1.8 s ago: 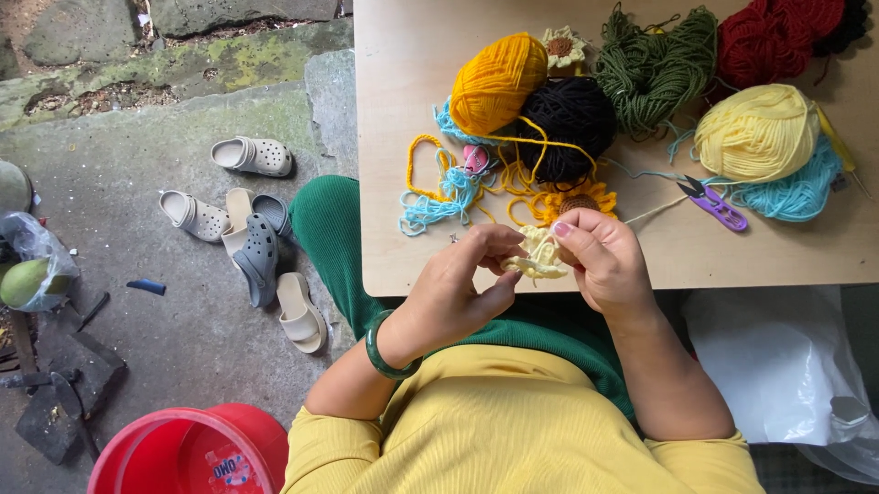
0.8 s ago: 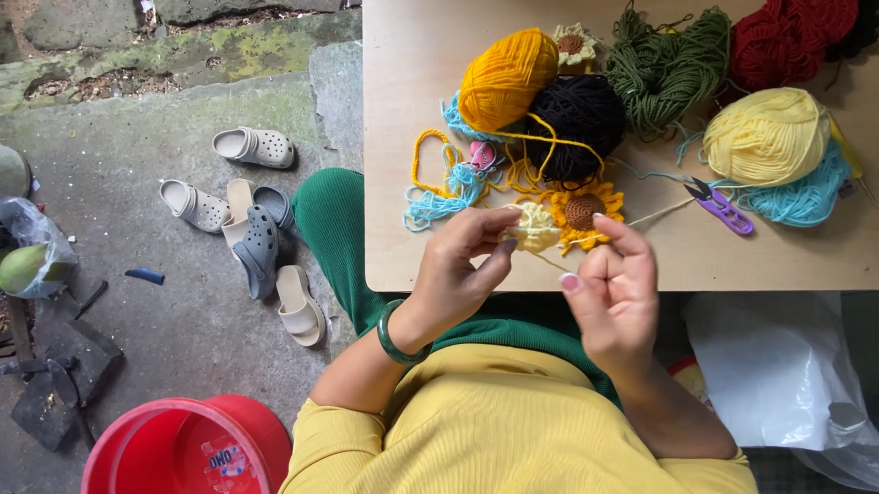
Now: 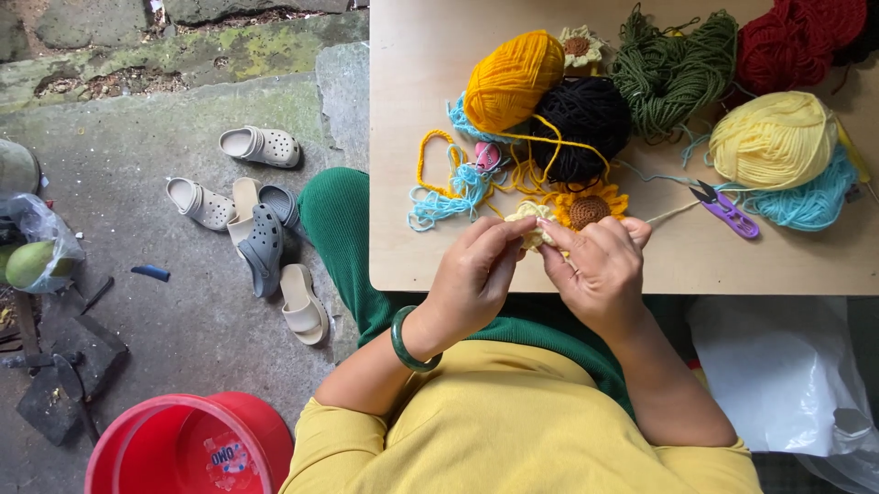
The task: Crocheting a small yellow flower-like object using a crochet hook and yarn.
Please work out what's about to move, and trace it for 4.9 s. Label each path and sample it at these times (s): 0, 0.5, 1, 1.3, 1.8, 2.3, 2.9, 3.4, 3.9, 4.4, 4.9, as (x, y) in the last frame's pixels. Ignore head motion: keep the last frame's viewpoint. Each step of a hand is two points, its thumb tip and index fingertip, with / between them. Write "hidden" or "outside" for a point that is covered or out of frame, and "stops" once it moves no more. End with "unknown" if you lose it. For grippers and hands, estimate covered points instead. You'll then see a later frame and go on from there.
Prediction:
pale yellow crocheted flower: (532, 226) (538, 248) (527, 225) (527, 222) (534, 236) (535, 239) (538, 235) (527, 230) (544, 249) (543, 262) (544, 261)
thin metal yarn needle: hidden hidden hidden (556, 274) (540, 258) (539, 255) hidden hidden (622, 208) (711, 191) (724, 189)
left hand: (514, 242)/(533, 223) (522, 252)/(539, 219) (507, 234)/(521, 211) (504, 234)/(519, 205) (513, 247)/(524, 221) (515, 250)/(528, 226) (517, 253)/(546, 229) (533, 261)/(540, 239) (517, 253)/(534, 231) (518, 255)/(541, 245) (518, 257)/(542, 252)
right hand: (541, 241)/(544, 228) (539, 249)/(538, 230) (597, 271)/(590, 264) (559, 266)/(552, 258) (537, 270)/(570, 232) (534, 267)/(568, 222) (538, 258)/(545, 214) (539, 246)/(534, 236) (637, 202)/(622, 204) (696, 187)/(694, 191) (713, 184)/(717, 185)

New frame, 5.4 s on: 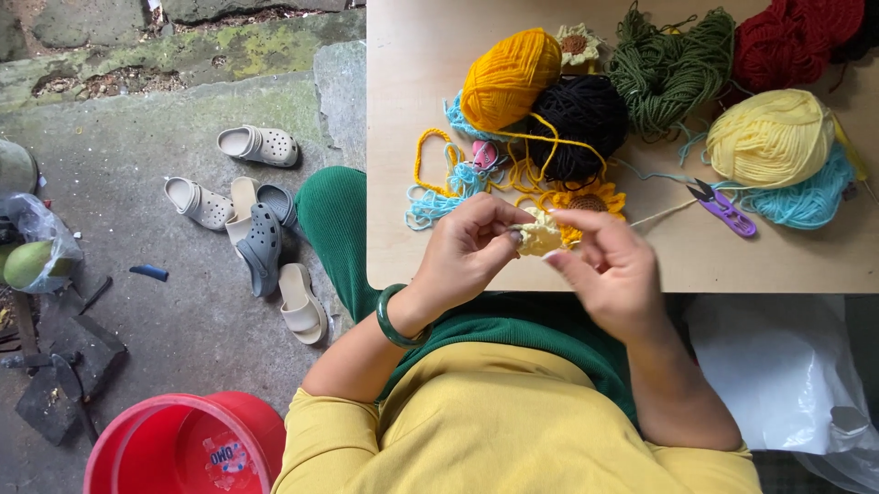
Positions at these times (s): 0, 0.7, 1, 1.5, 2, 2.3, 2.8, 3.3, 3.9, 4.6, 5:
pale yellow crocheted flower: (538, 233) (537, 222) (539, 224) (537, 227) (528, 225) (539, 258) (535, 254) (539, 258) (525, 265) (526, 266) (531, 271)
left hand: (515, 230)/(526, 215) (537, 244)/(537, 204) (530, 238)/(532, 203) (535, 256)/(528, 233) (515, 246)/(522, 201) (514, 271)/(524, 233) (501, 264)/(510, 266) (496, 268)/(512, 269) (499, 270)/(526, 299) (499, 282)/(523, 296) (516, 264)/(529, 252)
right hand: (543, 259)/(557, 220) (552, 243)/(551, 233) (546, 243)/(551, 223) (545, 242)/(541, 221) (579, 262)/(607, 213) (595, 263)/(619, 220) (545, 286)/(546, 271) (556, 269)/(547, 267) (564, 284)/(559, 286) (545, 290)/(543, 283) (540, 272)/(543, 245)

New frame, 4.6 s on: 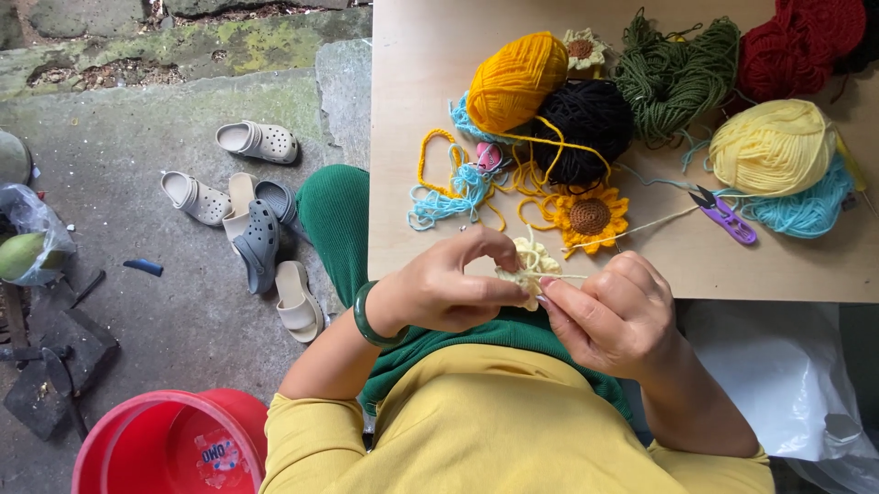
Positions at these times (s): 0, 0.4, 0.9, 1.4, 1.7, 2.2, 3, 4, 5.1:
pale yellow crocheted flower: (532, 269) (536, 274) (542, 243) (550, 225) (559, 217) (549, 225) (545, 263) (559, 207) (548, 229)
thin metal yarn needle: hidden hidden (571, 289) (570, 273) (586, 257) hidden hidden hidden hidden
left hand: (504, 285)/(528, 299) (521, 267)/(535, 255) (519, 250)/(534, 232) (530, 237)/(535, 209) (540, 236)/(543, 211) (537, 247)/(531, 230) (517, 263)/(535, 239) (522, 209)/(540, 189) (523, 241)/(538, 208)
right hand: (550, 293)/(548, 287) (544, 275)/(549, 248) (543, 267)/(546, 247) (531, 254)/(555, 228) (555, 238)/(565, 208) (555, 242)/(551, 223) (636, 217)/(629, 210) (567, 233)/(583, 193) (592, 276)/(584, 268)

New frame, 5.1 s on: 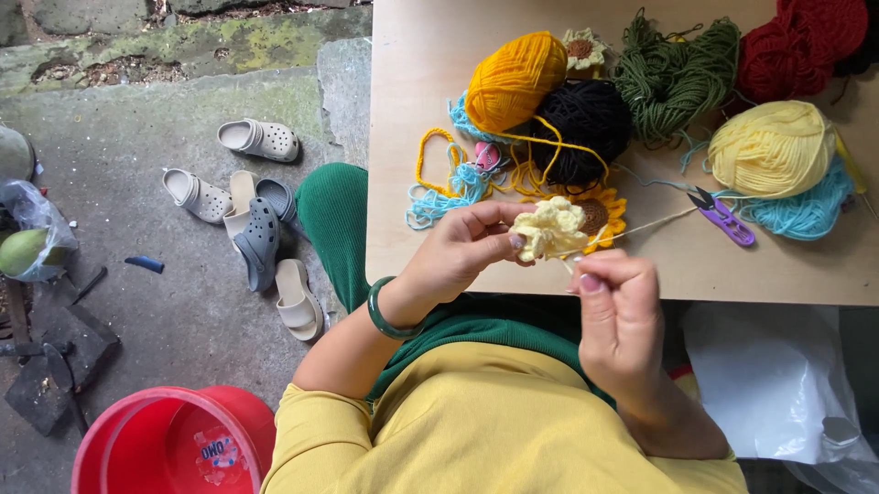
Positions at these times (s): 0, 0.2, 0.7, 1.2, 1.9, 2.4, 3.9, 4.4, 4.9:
pale yellow crocheted flower: (549, 229) (551, 245) (545, 249) (548, 222) (551, 240) (551, 243) (525, 234) (527, 234) (537, 237)
thin metal yarn needle: hidden hidden (632, 325) (588, 307) hidden hidden hidden hidden (554, 271)
left hand: (525, 240)/(540, 208) (528, 263)/(545, 230) (513, 258)/(528, 221) (509, 239)/(521, 196) (527, 255)/(546, 206) (543, 298)/(537, 250) (496, 266)/(516, 249) (499, 266)/(519, 249) (512, 270)/(528, 227)
right hand: (593, 276)/(585, 268) (575, 268)/(562, 260) (629, 317)/(633, 308) (606, 309)/(602, 296) (530, 282)/(552, 246) (546, 271)/(553, 255) (637, 331)/(625, 320) (644, 335)/(632, 303) (564, 271)/(557, 264)

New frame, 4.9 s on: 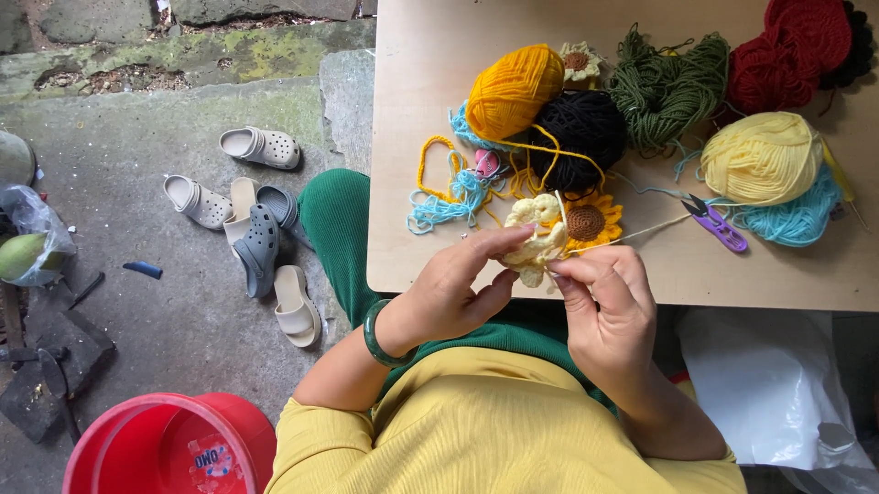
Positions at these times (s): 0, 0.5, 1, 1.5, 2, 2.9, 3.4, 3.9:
pale yellow crocheted flower: (536, 237) (540, 238) (543, 242) (529, 221) (537, 258) (538, 245) (535, 246) (543, 229)
thin metal yarn needle: (552, 270) hidden hidden hidden (617, 192) hidden hidden hidden
left hand: (512, 270)/(527, 227) (521, 269)/(547, 241) (525, 276)/(553, 260) (526, 261)/(544, 259) (515, 251)/(546, 237) (515, 234)/(537, 216) (511, 241)/(533, 228) (505, 232)/(529, 217)
right hand: (562, 270)/(555, 263) (560, 269)/(574, 250) (547, 277)/(560, 231) (555, 247)/(538, 221) (632, 185)/(613, 191) (576, 234)/(577, 246) (545, 246)/(553, 247) (556, 246)/(562, 246)

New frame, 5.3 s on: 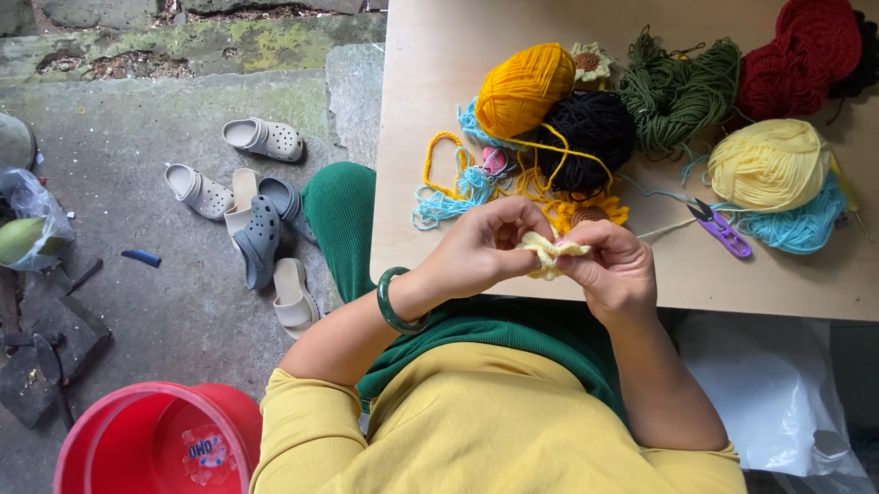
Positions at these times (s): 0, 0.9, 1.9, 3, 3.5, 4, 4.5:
pale yellow crocheted flower: (551, 254) (557, 233) (542, 236) (552, 267) (550, 256) (516, 274) (540, 234)
left hand: (544, 259)/(556, 236) (539, 241)/(543, 220) (544, 227)/(551, 220) (558, 291)/(567, 251) (555, 277)/(566, 235) (506, 278)/(523, 254) (521, 240)/(526, 209)
right hand: (551, 257)/(562, 247) (560, 248)/(571, 238) (559, 261)/(559, 252) (561, 272)/(566, 272) (562, 269)/(568, 250) (657, 243)/(617, 240) (529, 267)/(537, 241)

